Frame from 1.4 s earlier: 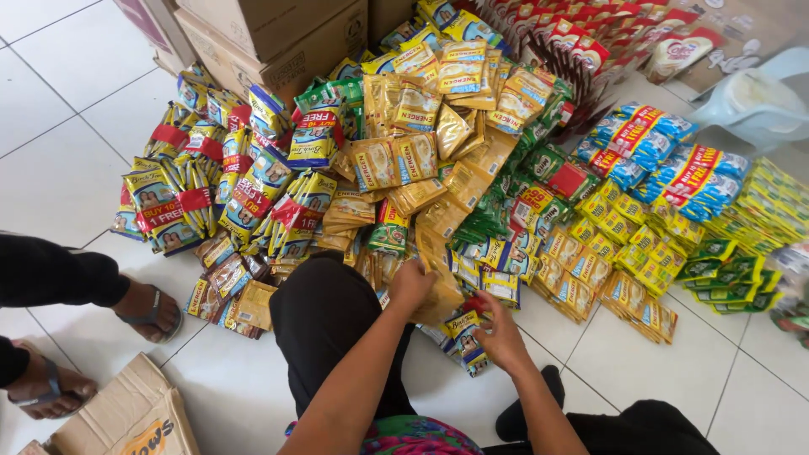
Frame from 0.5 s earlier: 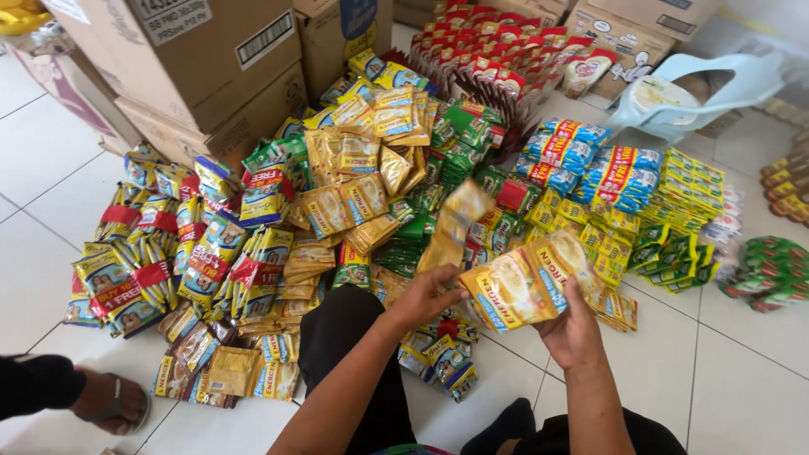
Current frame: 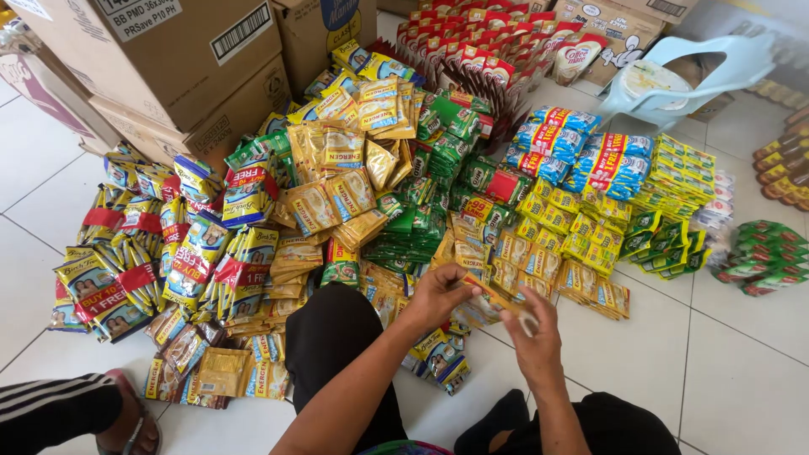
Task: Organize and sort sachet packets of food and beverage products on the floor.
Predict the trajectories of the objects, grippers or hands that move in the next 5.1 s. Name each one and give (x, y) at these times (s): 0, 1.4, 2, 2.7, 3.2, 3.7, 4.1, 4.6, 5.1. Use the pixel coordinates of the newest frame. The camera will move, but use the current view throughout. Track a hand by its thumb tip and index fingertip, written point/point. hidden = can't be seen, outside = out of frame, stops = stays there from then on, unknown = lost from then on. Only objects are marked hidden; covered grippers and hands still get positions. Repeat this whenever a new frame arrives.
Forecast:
gold Energen sachet strip: (490, 291) (583, 251) (602, 266) (549, 289) (514, 337) (548, 301) (541, 309) (520, 323) (526, 320)
left hand: (478, 290)/(475, 287) (484, 330)/(484, 311) (469, 336)/(487, 301) (517, 315)/(522, 304) (528, 312)/(533, 302) (482, 325)/(475, 258) (457, 342)/(456, 339) (496, 300)/(506, 316) (536, 396)/(523, 305)
right hand: (513, 310)/(531, 287) (702, 190)/(720, 194) (746, 222)/(751, 219) (598, 277)/(603, 277) (529, 336)/(539, 298) (599, 295)/(606, 288) (627, 281)/(637, 277) (539, 317)/(544, 311) (543, 313)/(549, 312)

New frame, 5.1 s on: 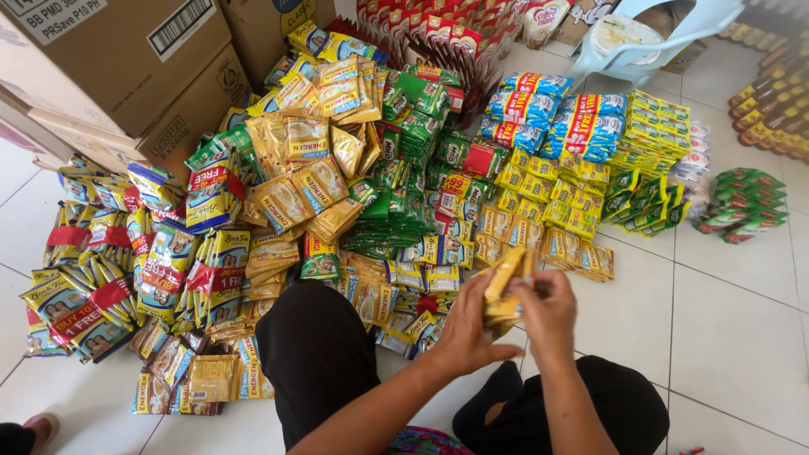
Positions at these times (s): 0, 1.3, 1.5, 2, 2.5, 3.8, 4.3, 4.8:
gold Energen sachet strip: (506, 288) (470, 310) (489, 306) (506, 289) (606, 227) (554, 287) stops
gold Energen sachet strip: (301, 193) (301, 193) (301, 193) (301, 193) (301, 193) (301, 193) (301, 193) (274, 213)
left hand: (520, 362)/(499, 274) (459, 291)/(461, 268) (457, 272)/(444, 232) (508, 300)/(491, 257) (611, 225)/(586, 209) (560, 330)/(561, 319) (420, 294)/(421, 283) (300, 226)/(267, 217)
right hand: (521, 280)/(528, 278) (476, 322)/(479, 292) (493, 325)/(493, 281) (519, 317)/(524, 271) (634, 285)/(592, 296) (576, 341)/(612, 355) (565, 290)/(556, 278) (418, 279)/(412, 274)

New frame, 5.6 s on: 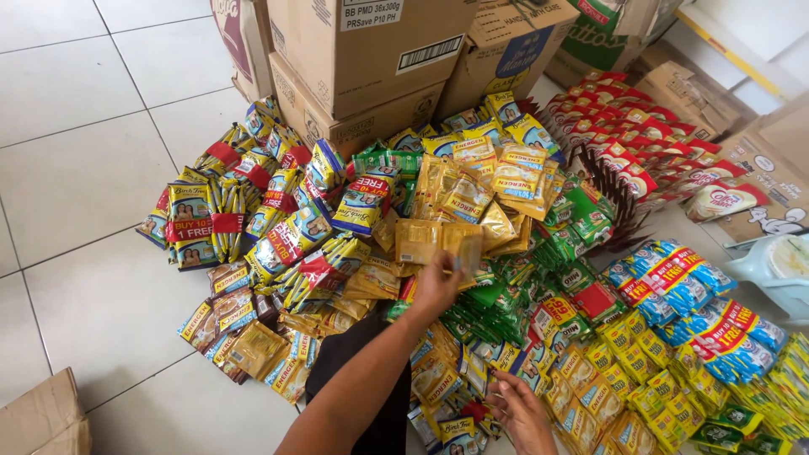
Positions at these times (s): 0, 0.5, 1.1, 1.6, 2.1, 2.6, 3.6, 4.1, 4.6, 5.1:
gold Energen sachet strip: (439, 243) (502, 358) (587, 422) (604, 450) (548, 445) (544, 442) (564, 454) outside (550, 439) (551, 444)
left hand: (464, 269)/(456, 267) (567, 378)/(556, 368) (548, 391)/(545, 373) (516, 414)/(509, 427) (502, 420)/(498, 417) (496, 413)/(496, 422) (544, 443)/(538, 422) (555, 434)/(560, 430) (561, 436)/(541, 422) outside
right hand: (503, 382)/(496, 375) (506, 405)/(524, 384) outside/(630, 441) outside outside outside outside outside outside outside

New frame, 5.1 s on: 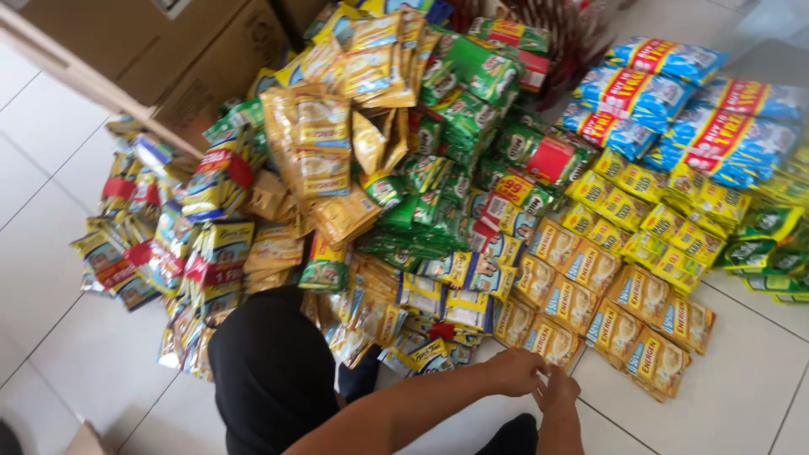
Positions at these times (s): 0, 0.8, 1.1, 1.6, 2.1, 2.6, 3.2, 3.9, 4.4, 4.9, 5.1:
gold Energen sachet strip: (360, 326) (355, 328) (360, 322) (352, 327) (400, 368) (400, 348) (370, 381) (501, 371) (508, 401) (495, 387) (500, 382)
left hand: (535, 380)/(541, 371) (383, 349)/(371, 335) (376, 341)/(359, 328) (355, 327)/(343, 325) (373, 332)/(386, 330) (421, 407)/(413, 399) outside/(391, 453) (407, 375)/(414, 363) (423, 323)/(444, 319) (450, 399)/(472, 376) (454, 417)/(464, 365)
right hand: (551, 363)/(553, 365) (399, 339)/(410, 328) (399, 317)/(409, 313) (378, 326)/(382, 322) (428, 393)/(430, 387) (486, 392)/(483, 368) (457, 413)/(437, 388) (553, 444)/(532, 422) outside (507, 406)/(517, 379) (514, 402)/(532, 375)

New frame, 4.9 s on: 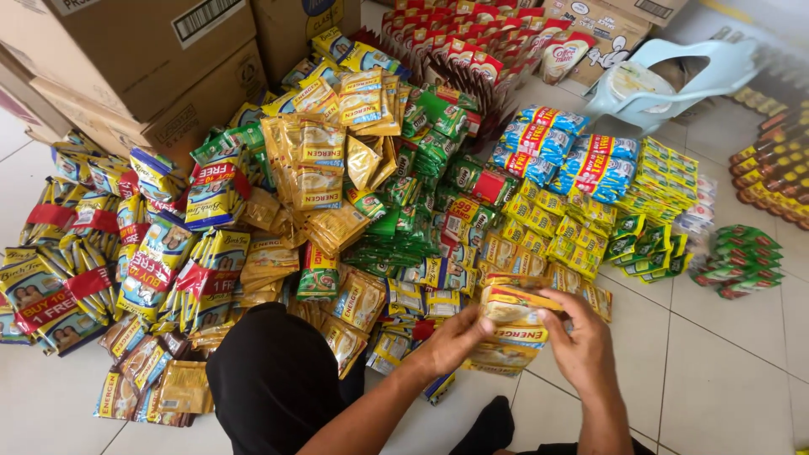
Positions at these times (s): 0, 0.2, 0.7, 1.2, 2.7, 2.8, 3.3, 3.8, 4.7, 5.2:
gold Energen sachet strip: (512, 326) (510, 329) (478, 348) (532, 340) (501, 327) stops
left hand: (494, 323)/(499, 314) (498, 337)/(490, 310) (475, 329)/(467, 315) (496, 340)/(489, 338) (494, 341)/(495, 339) (476, 343)/(477, 339) (355, 343)/(332, 347) (332, 330)/(311, 358) (331, 326)/(312, 348) (310, 319)/(305, 341)
right hand: (540, 312)/(544, 291) (536, 320)/(544, 300) (498, 351)/(503, 330) (558, 344)/(558, 335) (494, 330)/(491, 334) (488, 327)/(485, 330) (381, 343)/(379, 341) (364, 350)/(368, 344) (380, 370)/(379, 367) (378, 372)/(375, 368)

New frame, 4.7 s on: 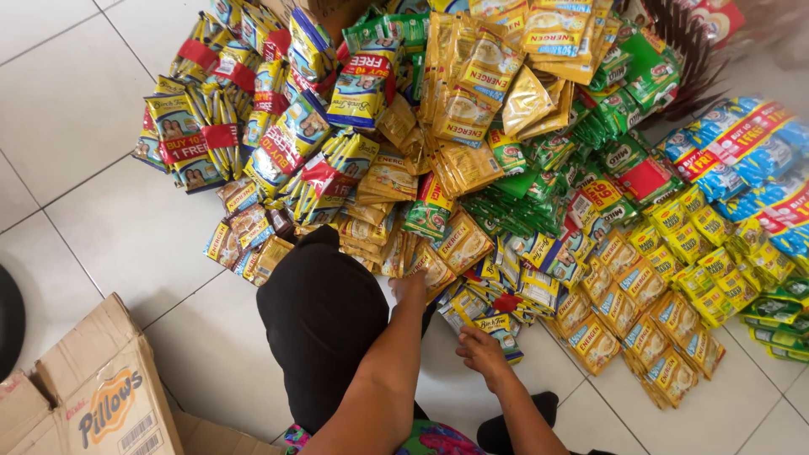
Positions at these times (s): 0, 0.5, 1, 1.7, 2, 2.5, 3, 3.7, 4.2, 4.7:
gold Energen sachet strip: (398, 253) (398, 253) (398, 253) (411, 250) (416, 248) (543, 325) (571, 358) (641, 337) (617, 318) (606, 324)
left hand: (425, 268)/(400, 280) (411, 257)/(397, 273) (399, 256)/(398, 267) (408, 251)/(392, 276) (417, 252)/(419, 261) (542, 348)/(543, 336) (514, 380)/(516, 352) (593, 317)/(587, 295) (555, 270)/(567, 268) (580, 295)/(583, 290)
right hand: (463, 335)/(460, 329) (460, 336)/(457, 329) (466, 338)/(464, 330) (473, 332)/(470, 326) (478, 329)/(474, 324) (577, 323)/(538, 308) (619, 361)/(608, 332) (687, 355)/(687, 325) (711, 353)/(694, 330) (645, 350)/(625, 322)

